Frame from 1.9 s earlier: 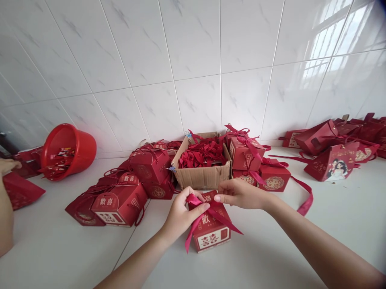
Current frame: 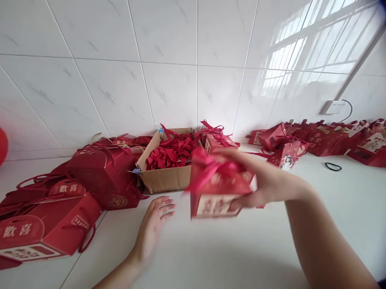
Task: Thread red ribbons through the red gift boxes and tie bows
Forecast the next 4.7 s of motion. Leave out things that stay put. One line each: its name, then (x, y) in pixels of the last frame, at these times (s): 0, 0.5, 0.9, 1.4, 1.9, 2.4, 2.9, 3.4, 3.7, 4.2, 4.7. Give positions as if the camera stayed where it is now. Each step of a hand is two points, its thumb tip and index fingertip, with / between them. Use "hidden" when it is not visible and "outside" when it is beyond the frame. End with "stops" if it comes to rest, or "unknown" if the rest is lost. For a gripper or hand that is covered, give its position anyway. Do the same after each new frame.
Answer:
red gift box with white label and bow: (218, 186) (245, 153) (255, 141) (245, 147) (245, 152) (246, 152) (244, 149) (245, 149) (246, 149) (242, 146) (241, 144)
red gift box with gold emblem and bow: (243, 174) (243, 174) (243, 174) (243, 174) (243, 174) (243, 174) (241, 172) (240, 171) (240, 170) (240, 170) (239, 166)
left hand: (160, 200)/(169, 199) (168, 201)/(175, 206) (174, 206)/(176, 211) (179, 215)/(177, 213) (180, 217)/(179, 214) (180, 217)/(177, 210) (173, 223)/(175, 209) (173, 224)/(176, 209) (174, 223)/(176, 210) (174, 222)/(175, 206) (175, 220)/(175, 207)

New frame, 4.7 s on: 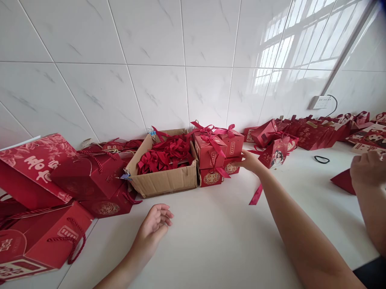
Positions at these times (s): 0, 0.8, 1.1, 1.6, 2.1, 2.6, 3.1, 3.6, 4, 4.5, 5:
red gift box with white label and bow: (232, 144) (226, 140) (225, 138) (220, 138) (224, 152) (230, 170) stops
red gift box with white label and bow: (210, 152) (210, 152) (210, 152) (210, 152) (210, 152) (210, 152) (210, 146) (251, 140) (241, 152) (237, 153) hidden
red gift box with gold emblem and bow: (203, 135) (203, 135) (203, 135) (203, 135) (203, 135) (203, 135) (203, 135) (203, 135) (203, 135) (200, 140) (265, 135)
red gift box with gold emblem and bow: (231, 165) (228, 161) (226, 161) (224, 156) (224, 156) hidden hidden hidden hidden hidden hidden
left hand: (167, 224)/(168, 210) (169, 223)/(169, 211) (170, 223)/(170, 211) (166, 224)/(167, 212) (173, 228)/(174, 220) (174, 229)/(177, 225) (172, 230)/(174, 232) (174, 230)/(174, 234) (174, 231)/(176, 234) (171, 235)/(174, 233) (171, 237)/(176, 229)
right hand: (233, 155)/(234, 153) (224, 161)/(231, 148) (223, 160)/(232, 146) (215, 139)/(221, 130) unknown

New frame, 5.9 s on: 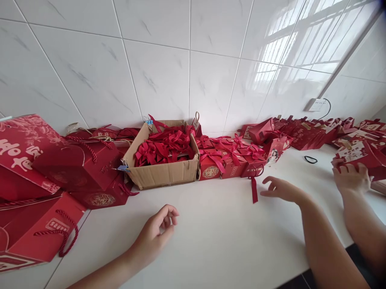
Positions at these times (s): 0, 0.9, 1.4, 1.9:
red gift box with white label and bow: hidden (258, 176) (267, 198) (267, 198)
red gift box with gold emblem and bow: (253, 164) (264, 205) (196, 233) (190, 240)
long loose red ribbon: (254, 188) (248, 250) (154, 268) (223, 207)
left hand: (173, 226)/(176, 221) (176, 229)/(178, 227) (175, 216)/(175, 216) (175, 217)/(173, 212)
right hand: (259, 191)/(262, 184) outside/(242, 275) outside/(142, 277) outside

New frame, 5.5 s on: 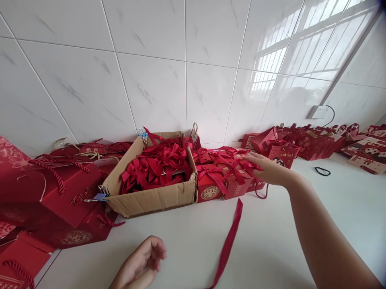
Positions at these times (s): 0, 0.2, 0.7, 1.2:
right hand: (252, 174)/(237, 157) (244, 188)/(224, 163) (209, 192)/(201, 169) (222, 176)/(218, 161)

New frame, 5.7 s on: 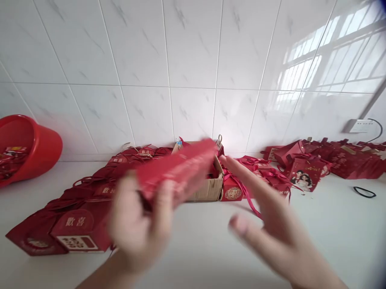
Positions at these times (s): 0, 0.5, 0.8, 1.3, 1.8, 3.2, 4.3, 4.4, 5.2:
red floral gift bag with calligraphy: hidden (210, 207) (207, 221) (199, 215) (198, 213) (197, 235) stops
cardboard box of red ribbons: (202, 178) (202, 178) (202, 178) (202, 178) (202, 178) (189, 166) (188, 168) stops
right hand: (227, 218)/(232, 159) (218, 174)/(211, 161) (217, 175)/(222, 170) (212, 175)/(211, 177) (199, 189)/(201, 192) (192, 203)/(208, 207) (188, 197)/(186, 181) (186, 192)/(188, 177) (204, 188)/(192, 185)

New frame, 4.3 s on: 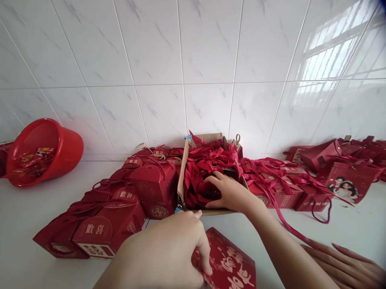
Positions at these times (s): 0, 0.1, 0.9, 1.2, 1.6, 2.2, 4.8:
cardboard box of red ribbons: (210, 173) (210, 173) (210, 175) (210, 175) (210, 175) (211, 174) (223, 184)
left hand: (196, 274)/(215, 286) (196, 274)/(214, 285) (196, 272)/(214, 280) (195, 274)/(212, 282) (199, 277)/(212, 288) (200, 273)/(213, 287) (260, 260)/(258, 235)
right hand: (208, 205)/(205, 186) (206, 199)/(207, 181) (225, 195)/(211, 190) (223, 194)/(208, 186) (222, 194)/(216, 197) (226, 199)/(216, 200) (337, 260)/(319, 260)

